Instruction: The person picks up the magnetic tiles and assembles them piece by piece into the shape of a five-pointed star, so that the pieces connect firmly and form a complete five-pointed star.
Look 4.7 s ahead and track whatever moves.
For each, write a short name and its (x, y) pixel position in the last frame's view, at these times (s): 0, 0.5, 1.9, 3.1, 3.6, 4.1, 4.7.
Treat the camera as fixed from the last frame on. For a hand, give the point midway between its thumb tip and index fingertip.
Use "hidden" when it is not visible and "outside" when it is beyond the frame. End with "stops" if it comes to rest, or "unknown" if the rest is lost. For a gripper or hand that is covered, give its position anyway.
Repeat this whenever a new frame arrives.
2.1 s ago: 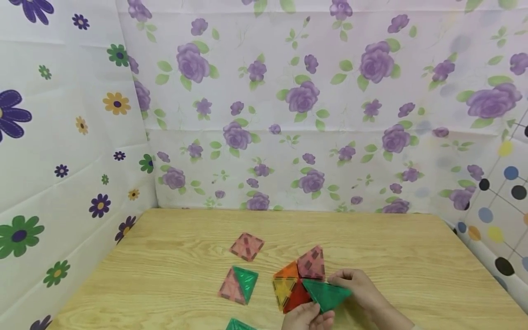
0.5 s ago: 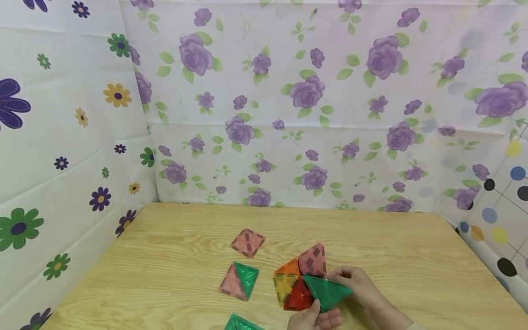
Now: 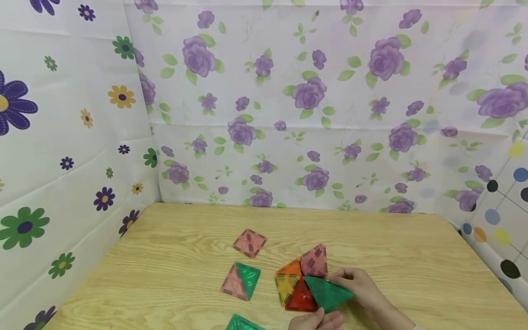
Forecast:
green magnetic tile pair: (243, 324) (243, 324) (243, 324) outside outside (248, 329) (265, 319)
left hand: (327, 308) (328, 309) (274, 315) unknown
right hand: (325, 275) (324, 276) (319, 265) (258, 328) outside (260, 320) (278, 307)

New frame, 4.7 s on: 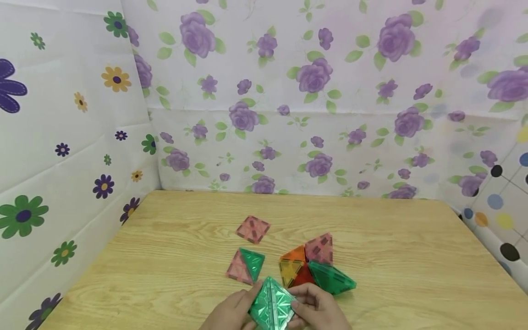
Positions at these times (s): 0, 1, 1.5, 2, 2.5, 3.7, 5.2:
green magnetic tile pair: (272, 306) (302, 296) (305, 293) (302, 289) (304, 287) (305, 291) (305, 291)
left hand: (258, 294) (278, 289) (284, 284) (282, 290) (285, 290) (288, 292) (256, 225)
right hand: (284, 293) (315, 293) (316, 293) (314, 293) (315, 291) (321, 305) (291, 218)

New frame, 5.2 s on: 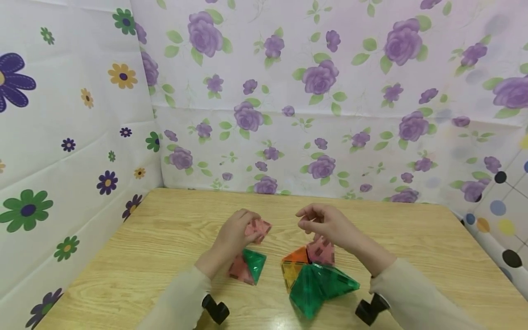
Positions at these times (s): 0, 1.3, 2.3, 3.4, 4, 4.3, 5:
pink magnetic tile pair: (258, 230) (254, 229) (253, 223) (269, 214) (280, 230) (283, 236) (289, 243)
left hand: (258, 224) (249, 232) (253, 227) (257, 210) (267, 231) (271, 237) (275, 242)
right hand: (294, 219) (264, 219) (265, 215) (282, 205) (291, 221) (291, 226) (293, 231)

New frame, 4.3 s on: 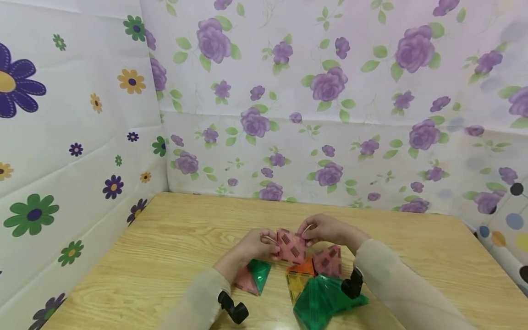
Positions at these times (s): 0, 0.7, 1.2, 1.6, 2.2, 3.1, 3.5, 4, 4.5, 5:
pink magnetic tile pair: (290, 247) (296, 254) (298, 256) (305, 266) stops
left hand: (276, 245) (280, 251) (284, 248) (281, 241) (276, 237) (260, 253) (254, 262) (244, 271) (246, 278) (248, 277)
right hand: (297, 234) (299, 240) (304, 245) (298, 237) (295, 229) (275, 246) (267, 254) (260, 260) (262, 264) (260, 266)

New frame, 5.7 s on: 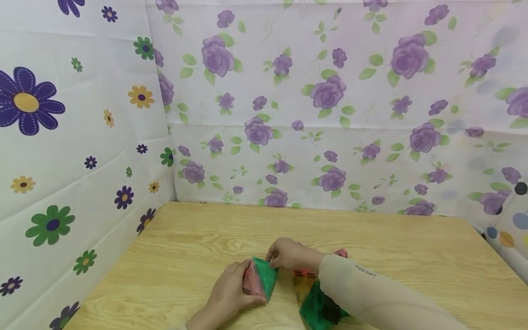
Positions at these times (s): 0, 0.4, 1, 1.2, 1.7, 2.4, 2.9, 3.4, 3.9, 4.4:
pink and green magnetic tile pair: (260, 279) (266, 278) (277, 275) (282, 276) (290, 281) (293, 283) stops
left hand: (256, 276) (253, 266) (262, 273) (268, 275) (275, 281) (277, 282) (278, 284) (272, 280) (267, 266) unknown
right hand: (265, 263) (269, 260) (274, 255) (278, 256) (281, 262) (281, 266) (280, 269) (279, 266) (282, 261) unknown

